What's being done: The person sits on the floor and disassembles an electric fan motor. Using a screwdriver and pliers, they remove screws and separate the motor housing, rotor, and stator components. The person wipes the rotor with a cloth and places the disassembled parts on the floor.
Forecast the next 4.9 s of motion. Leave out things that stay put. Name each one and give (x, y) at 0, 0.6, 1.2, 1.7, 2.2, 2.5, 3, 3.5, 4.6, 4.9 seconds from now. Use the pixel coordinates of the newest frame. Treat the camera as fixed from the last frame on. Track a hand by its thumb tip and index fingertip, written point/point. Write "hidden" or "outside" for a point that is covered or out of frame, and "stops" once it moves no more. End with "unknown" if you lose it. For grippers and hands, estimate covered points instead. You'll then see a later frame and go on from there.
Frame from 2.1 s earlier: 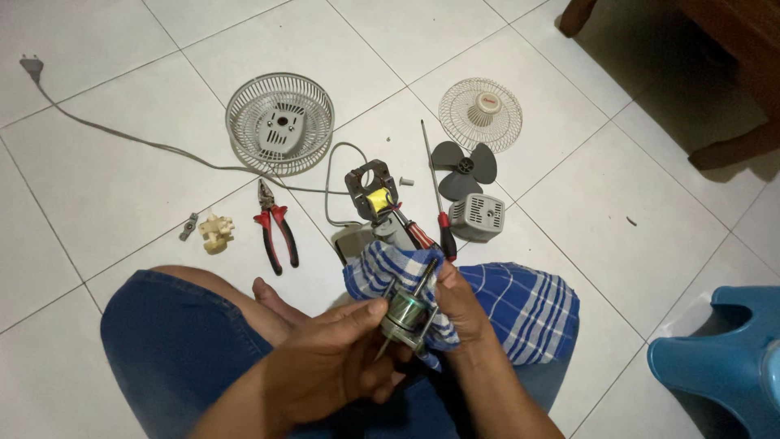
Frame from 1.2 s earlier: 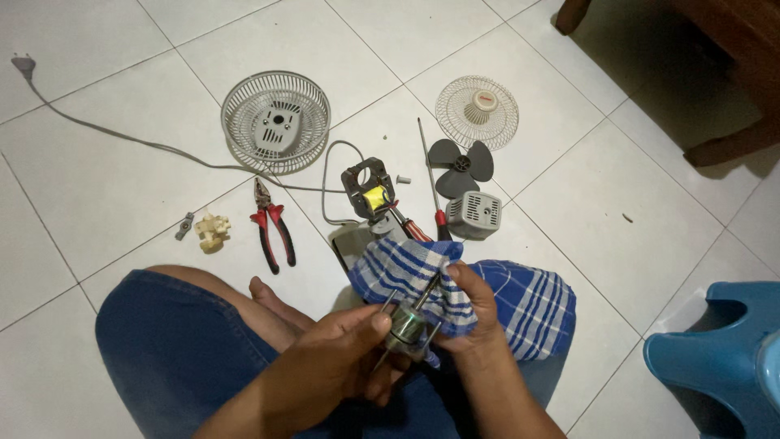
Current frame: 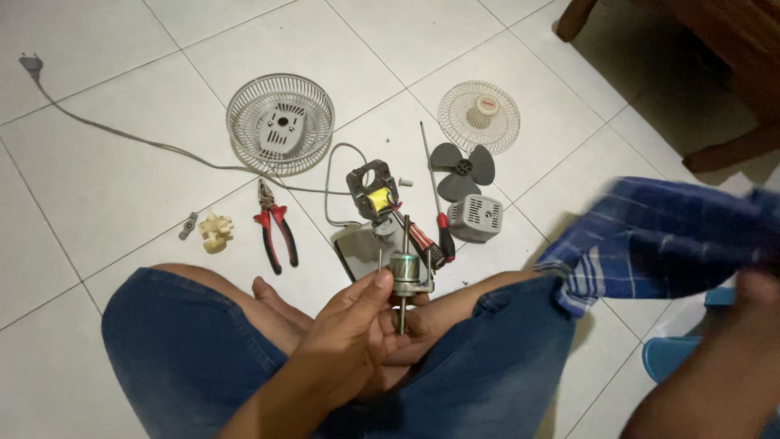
metal motor rotor with shaft and bracket: (405, 271) (412, 261) (405, 249) (393, 240) (394, 244) (392, 250) (345, 262) (385, 250) (323, 247) (339, 218)
blue and white checked cloth: (664, 238) (541, 273) (489, 288) (411, 280) (427, 296) (418, 317) (643, 253) (584, 268) (590, 272) (590, 272)
gray fan base with stator and cord: (381, 226) (381, 226) (381, 226) (381, 226) (381, 226) (381, 226) (381, 226) (381, 226) (363, 190) (361, 189)
left hand: (384, 274)/(412, 287) (389, 264)/(417, 259) (394, 259)/(396, 249) (388, 260)/(381, 242) (370, 253)/(384, 244) (366, 257)/(384, 248) (330, 273)/(339, 265) (377, 262)/(386, 251) (319, 260)/(328, 246) (330, 232)/(339, 222)
right hand: outside (560, 296)/(602, 249) (516, 284)/(528, 288) (401, 269)/(411, 257) (442, 231)/(431, 227) (413, 236)/(395, 237) (647, 245)/(643, 249) (572, 244)/(591, 234) (351, 196)/(368, 182) (353, 208)/(382, 168)

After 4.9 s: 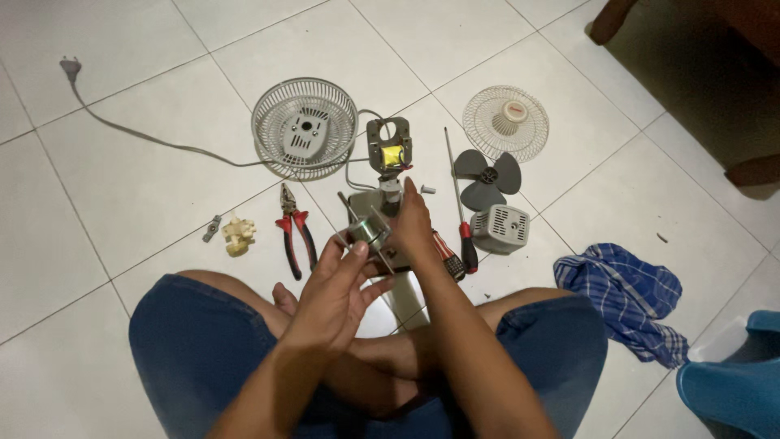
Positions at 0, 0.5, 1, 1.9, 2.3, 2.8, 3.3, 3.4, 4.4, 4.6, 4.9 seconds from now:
metal motor rotor with shaft and bracket: (368, 232) (414, 216) (424, 193) (417, 195) (415, 206) (426, 215) (436, 241) (439, 249) (504, 221) (506, 214) (510, 213)
left hand: (360, 246)/(368, 235) (406, 223)/(414, 214) (411, 206)/(418, 204) (409, 214)/(414, 214) (406, 215)/(413, 222) (416, 225)/(431, 230) (419, 252)/(438, 254) (421, 263)/(440, 265) (501, 232)/(501, 231) (501, 224)/(500, 224) (503, 224)/(501, 222)
right hand: (379, 216)/(410, 177) (411, 256)/(438, 212) (421, 223)/(430, 195) (428, 220)/(421, 219) (430, 230)/(417, 221) (423, 250)/(435, 206) (431, 271)/(458, 219) (431, 277)/(460, 227) (503, 241)/(512, 217) (505, 234)/(514, 209) (507, 230)/(516, 209)

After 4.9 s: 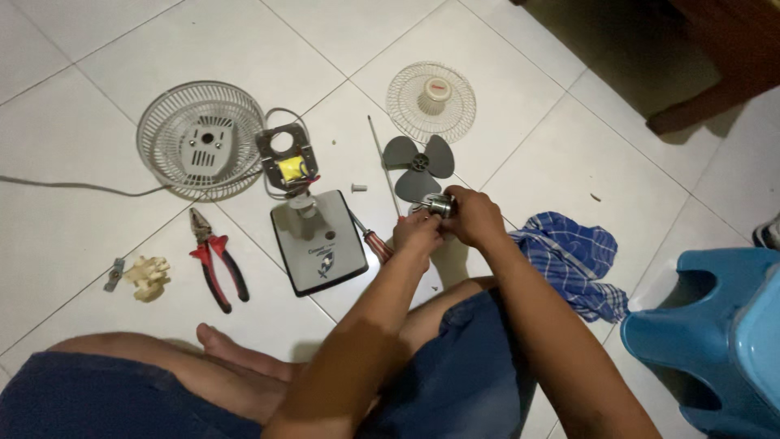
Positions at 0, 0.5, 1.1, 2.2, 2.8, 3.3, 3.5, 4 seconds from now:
metal motor rotor with shaft and bracket: (440, 206) (442, 207) (442, 210) (429, 221) stops
gray fan base with stator and cord: (306, 216) (306, 216) (306, 216) (299, 228) (267, 262) (267, 254) (270, 248) (289, 252)
left hand: (439, 216)/(438, 213) (432, 221)/(420, 217) (428, 223)/(416, 220) (316, 209)/(308, 206) (266, 260)/(294, 236) (287, 252)/(304, 226) (302, 242)/(302, 224) (331, 247)/(299, 227)
right hand: (442, 223)/(448, 199) (441, 229)/(448, 200) (440, 234)/(452, 192) (380, 201)/(379, 175) (306, 150)/(291, 121) (316, 147)/(280, 136) (316, 145)/(280, 135) (357, 146)/(310, 143)

